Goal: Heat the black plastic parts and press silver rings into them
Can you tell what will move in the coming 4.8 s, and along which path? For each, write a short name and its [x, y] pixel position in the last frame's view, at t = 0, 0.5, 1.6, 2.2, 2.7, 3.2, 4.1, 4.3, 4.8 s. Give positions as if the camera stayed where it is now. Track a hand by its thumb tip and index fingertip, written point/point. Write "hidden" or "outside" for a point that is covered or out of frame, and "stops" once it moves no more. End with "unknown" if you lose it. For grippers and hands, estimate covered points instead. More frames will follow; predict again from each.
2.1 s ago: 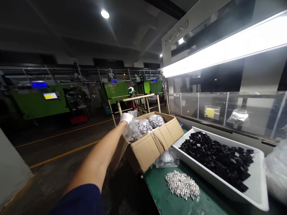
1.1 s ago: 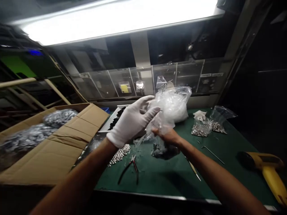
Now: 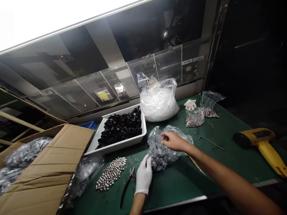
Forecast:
large clear plastic bag: [165, 146] [166, 140] [158, 129] [158, 126] [171, 118] [161, 112] [137, 125] [137, 127] [139, 130]
bunch of wrapped black plastic parts: [161, 154] [162, 149] [164, 148] [162, 152] stops
left hand: [151, 158]/[150, 155] [143, 152]/[143, 150] [134, 110]/[135, 108] [133, 117]/[131, 112] [159, 146]/[153, 140] [144, 133]/[148, 133] [125, 143]/[133, 139] [126, 145]/[133, 141] [125, 145]/[131, 141]
right hand: [161, 145]/[160, 141] [157, 120]/[157, 119] [176, 103]/[173, 102] [180, 100]/[176, 98] unknown

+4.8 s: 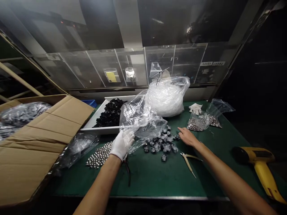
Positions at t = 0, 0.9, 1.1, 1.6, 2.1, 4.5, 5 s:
large clear plastic bag: [141, 119] [140, 117] [140, 125] [142, 136] [151, 140] [192, 169] [176, 163]
left hand: [124, 130]/[131, 128] [125, 130]/[130, 127] [133, 134]/[136, 134] [123, 139]/[129, 136] unknown
right hand: [176, 134]/[176, 129] [172, 131]/[171, 127] [167, 126]/[173, 116] [165, 121]/[164, 123] [175, 115]/[173, 115] [214, 119]/[208, 120] [208, 141]/[200, 132]

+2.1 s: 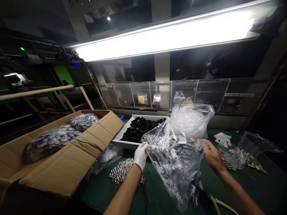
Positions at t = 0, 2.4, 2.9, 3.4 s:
large clear plastic bag: [175, 164] [229, 214] [204, 202] [200, 203]
right hand: [201, 142]/[199, 141] [252, 155]/[243, 155] [247, 183]/[233, 169] [235, 194]/[236, 202]

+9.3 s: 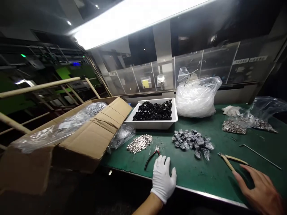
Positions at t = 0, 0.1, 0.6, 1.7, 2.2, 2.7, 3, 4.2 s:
left hand: [173, 168]/[170, 158] [168, 164]/[162, 154] [166, 159]/[157, 149] [192, 150]/[193, 149] unknown
right hand: [235, 174]/[240, 166] [232, 173]/[238, 164] [230, 171]/[237, 160] unknown

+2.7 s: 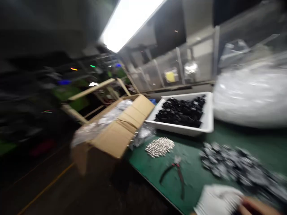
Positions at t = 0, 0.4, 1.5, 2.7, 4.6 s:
small black part in clear wrapper: hidden [233, 192] [225, 189] [268, 198] hidden
left hand: [217, 176]/[215, 169] [224, 178]/[227, 180] [221, 185]/[222, 183] [247, 195]/[243, 180] unknown
right hand: [219, 183]/[219, 184] [246, 197]/[246, 202] [236, 195]/[227, 184] [281, 207]/[270, 201] [252, 200]/[255, 198]

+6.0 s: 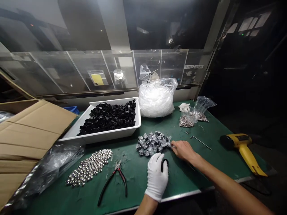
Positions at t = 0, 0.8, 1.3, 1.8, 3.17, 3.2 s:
small black part in clear wrapper: [170, 145] [169, 160] [159, 143] [178, 128] [162, 122] [162, 121]
left hand: [164, 163]/[164, 155] [170, 159]/[166, 153] [158, 152]/[154, 137] [189, 130]/[185, 123] [158, 123]/[162, 117] [157, 121]/[161, 116]
right hand: [171, 149]/[173, 146] [174, 161]/[174, 164] [163, 143]/[162, 146] [180, 121]/[182, 131] [166, 114]/[167, 121] [166, 113]/[168, 120]

